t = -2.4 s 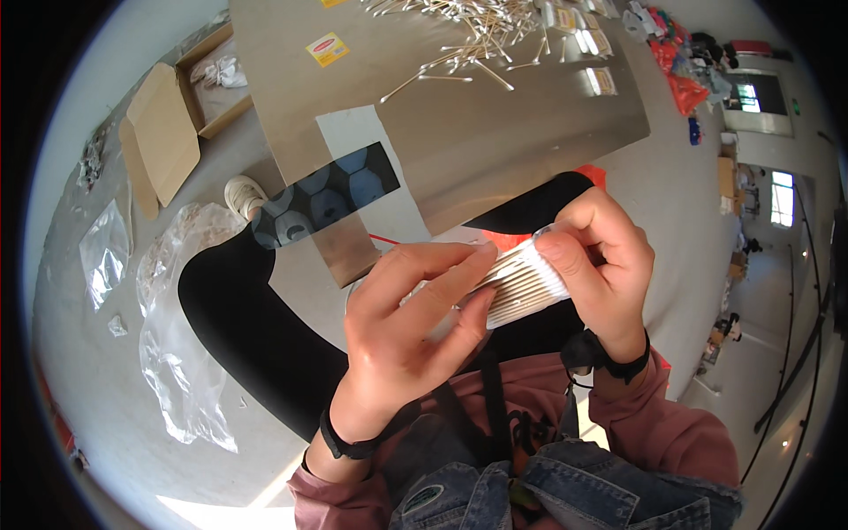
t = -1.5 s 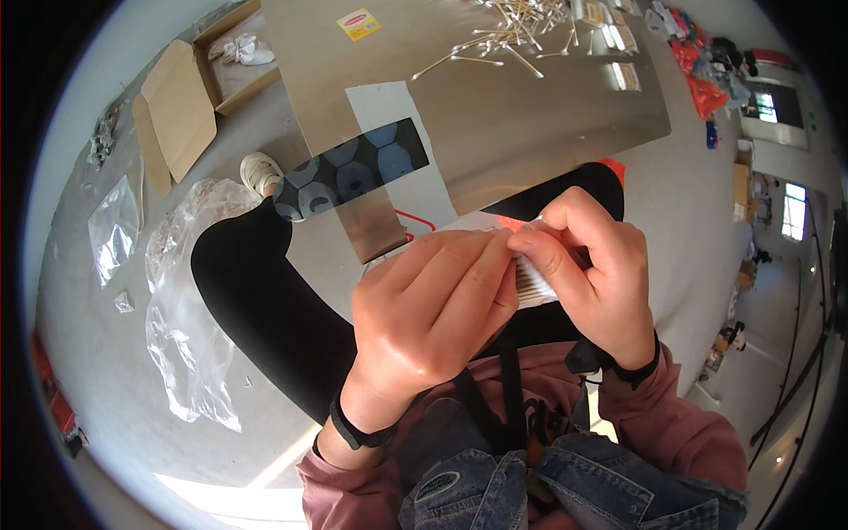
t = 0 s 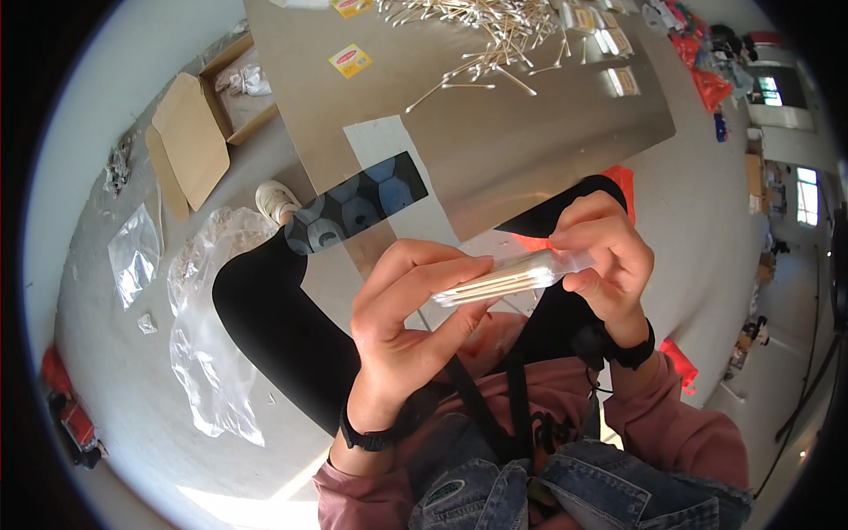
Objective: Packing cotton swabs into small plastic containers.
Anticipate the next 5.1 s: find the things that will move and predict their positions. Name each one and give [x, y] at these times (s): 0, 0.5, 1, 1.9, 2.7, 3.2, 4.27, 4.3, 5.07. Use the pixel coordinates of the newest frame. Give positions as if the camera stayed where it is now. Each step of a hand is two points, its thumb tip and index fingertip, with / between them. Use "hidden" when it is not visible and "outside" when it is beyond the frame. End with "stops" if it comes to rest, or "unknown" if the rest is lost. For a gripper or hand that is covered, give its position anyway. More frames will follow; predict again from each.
clear zip bag filled with cotton swabs: [504, 278] [509, 279] [500, 250] [451, 207] [448, 212] [459, 210] [501, 292] [499, 292] [485, 307]
left hand: [481, 299]/[482, 262] [483, 304]/[484, 263] [459, 275]/[457, 233] [436, 231]/[435, 217] [432, 226]/[432, 214] [441, 217]/[438, 208] [411, 238]/[428, 216] [408, 242]/[424, 214] [418, 255]/[437, 216]
right hand: [556, 288]/[559, 236] [559, 248]/[544, 238] [554, 242]/[544, 231] [471, 207]/[463, 206] [473, 208]/[464, 206] [478, 204]/[472, 201] [496, 291]/[473, 277] [495, 291]/[473, 277] [479, 306]/[461, 287]

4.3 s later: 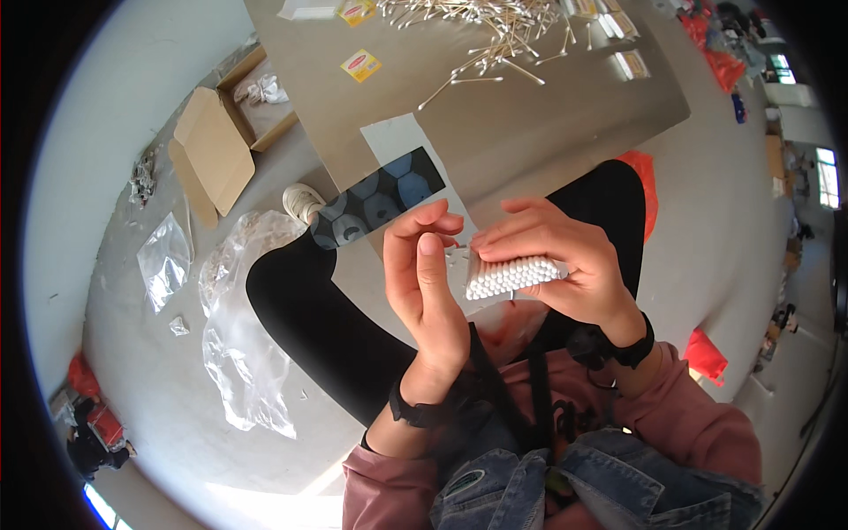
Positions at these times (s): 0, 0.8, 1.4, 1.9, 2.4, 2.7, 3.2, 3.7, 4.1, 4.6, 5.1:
clear zip bag filled with cotton swabs: [513, 274] [500, 289] [522, 277] [543, 253] [535, 258] [531, 275] [544, 283] [533, 276] [545, 277] [541, 259] [544, 293]
left hand: [425, 230]/[440, 204] [433, 241]/[452, 205] [456, 259]/[458, 235] [496, 287]/[493, 250] [493, 288]/[481, 236] [494, 294]/[483, 241] [504, 300]/[496, 256] [502, 297]/[490, 252] [506, 306]/[499, 260] [491, 292]/[484, 264] [497, 307]/[494, 272]
right hand: [510, 275]/[486, 260] [495, 289]/[475, 270] [513, 286]/[496, 257] [532, 282]/[516, 239] [534, 280]/[517, 235] [553, 262]/[513, 229] [560, 246]/[487, 238] [559, 257]/[499, 226] [558, 231]/[484, 230] [529, 284]/[526, 233] [528, 301]/[531, 270]

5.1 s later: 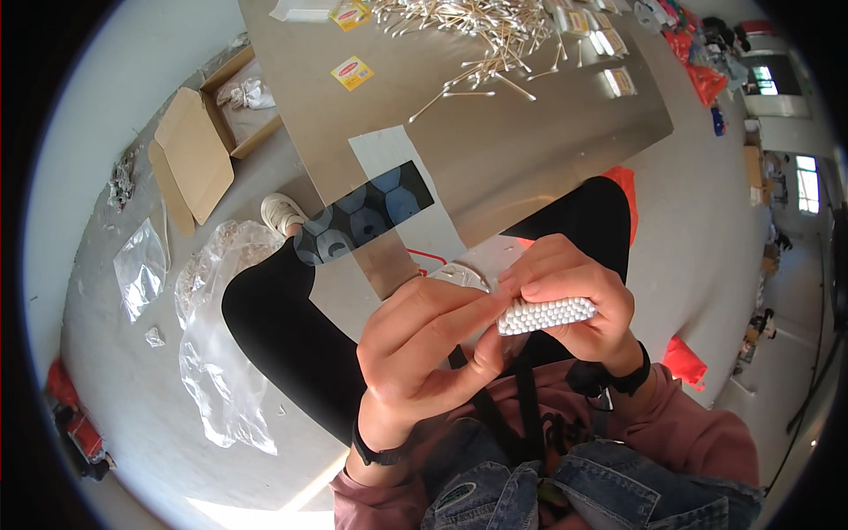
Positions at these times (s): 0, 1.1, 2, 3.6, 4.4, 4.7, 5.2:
clear zip bag filled with cotton swabs: [543, 314] [547, 310] [541, 317] [540, 330] [520, 307] [522, 291] [530, 262]
left hand: [495, 328]/[493, 293] [491, 328]/[492, 306] [483, 334]/[491, 306] [495, 328]/[497, 308] [511, 324]/[486, 269] [509, 314]/[492, 270] [511, 282]/[503, 242]
right hand: [526, 321]/[530, 292] [531, 320]/[528, 288] [525, 326]/[523, 296] [528, 327]/[520, 309] [509, 307]/[510, 282] [516, 304]/[517, 260] [536, 283]/[541, 235]

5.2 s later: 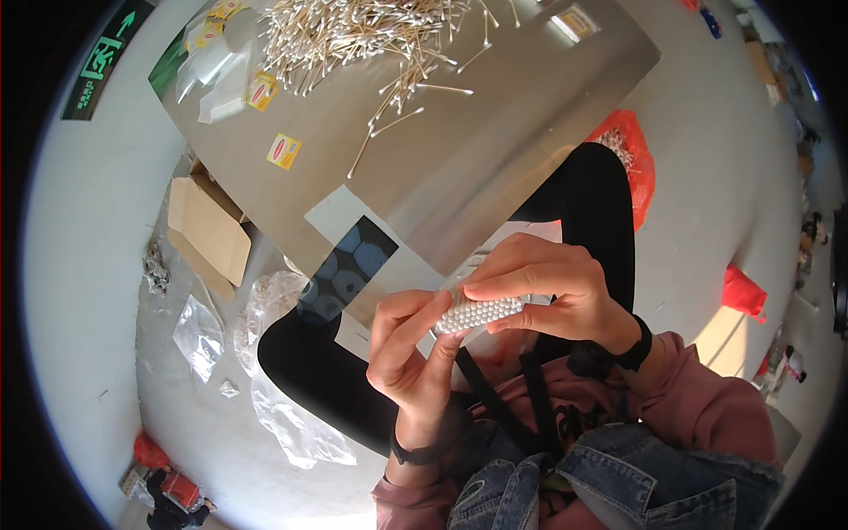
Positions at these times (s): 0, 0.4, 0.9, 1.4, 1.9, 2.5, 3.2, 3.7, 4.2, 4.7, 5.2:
clear zip bag filled with cotton swabs: [477, 307] [499, 285] [572, 241] [539, 307] [449, 284] [422, 234] [450, 212] outside hidden hidden hidden
left hand: [469, 324]/[446, 294] [493, 307]/[475, 269] [576, 310]/[527, 218] [518, 321]/[498, 290] [446, 318]/[389, 267] [417, 246]/[409, 233] [433, 219]/[421, 192] [233, 191]/[231, 178] [223, 196]/[223, 184] [242, 181]/[244, 169] [255, 164]/[258, 152]
right hand: [488, 327]/[469, 290] [512, 313]/[491, 262] [587, 239]/[578, 219] [581, 309]/[584, 281] [492, 255]/[469, 244] [434, 232]/[427, 227] [466, 230]/[463, 202] outside [244, 107]/[237, 91] [255, 84]/[257, 84] [251, 75]/[255, 71]

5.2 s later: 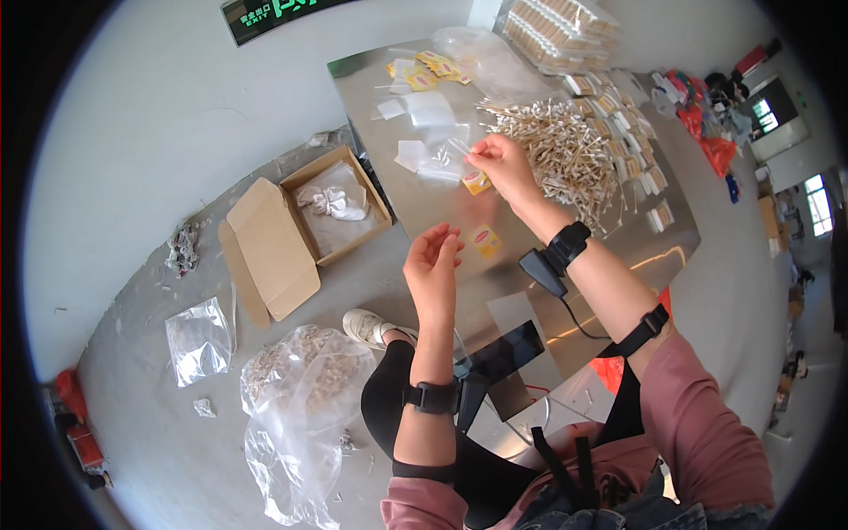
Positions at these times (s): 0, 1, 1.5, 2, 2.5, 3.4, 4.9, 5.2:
small empty clear zip bag: [454, 154] [554, 491] [583, 466] [585, 462] [589, 419] [584, 403] hidden hidden
left hand: [450, 234]/[447, 223] [536, 477]/[536, 479] [566, 459]/[562, 464] [569, 460]/[577, 422] [406, 404]/[391, 395] [454, 378]/[458, 342] [543, 291]/[551, 273] [536, 294]/[545, 280]
right hand: [466, 154]/[469, 153] [557, 496]/[555, 490] [584, 460]/[591, 457] [570, 477]/[560, 469] [568, 436]/[561, 415] [573, 418]/[569, 395] [576, 279]/[574, 265] [579, 270]/[580, 265]

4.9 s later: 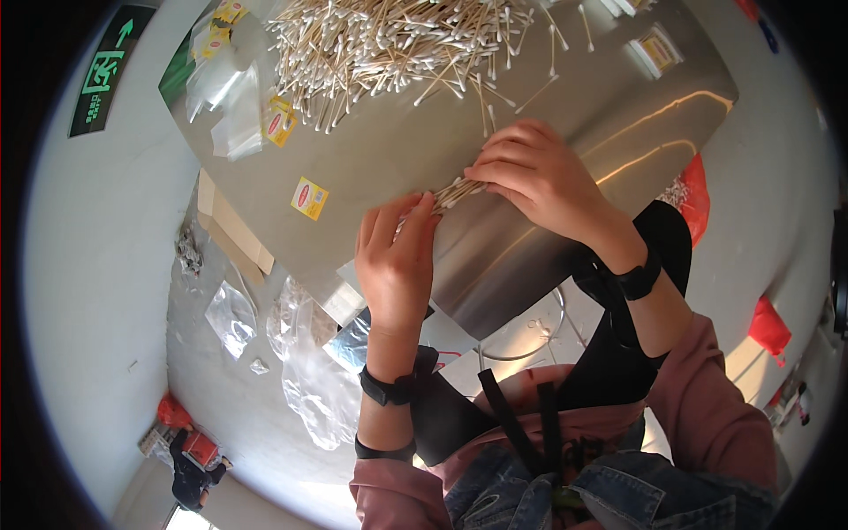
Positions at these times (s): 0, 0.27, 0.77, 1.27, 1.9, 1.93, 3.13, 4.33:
small bunch of loose cotton swabs: [448, 197] [444, 201] [443, 219] [461, 212] [464, 226] [463, 223] [448, 225] [448, 225]
left hand: [433, 221]/[431, 198] [422, 229]/[422, 212] [438, 239]/[428, 216] [441, 237]/[436, 213] [508, 248]/[453, 205] [510, 241]/[452, 196] [469, 268]/[440, 264] [394, 285]/[359, 247]
right hand: [491, 187]/[472, 172] [494, 171]/[487, 166] [468, 194]/[451, 195] [539, 160]/[536, 140] [510, 164]/[493, 150] [514, 163]/[498, 150] [513, 194]/[521, 196] [496, 220]/[488, 180]

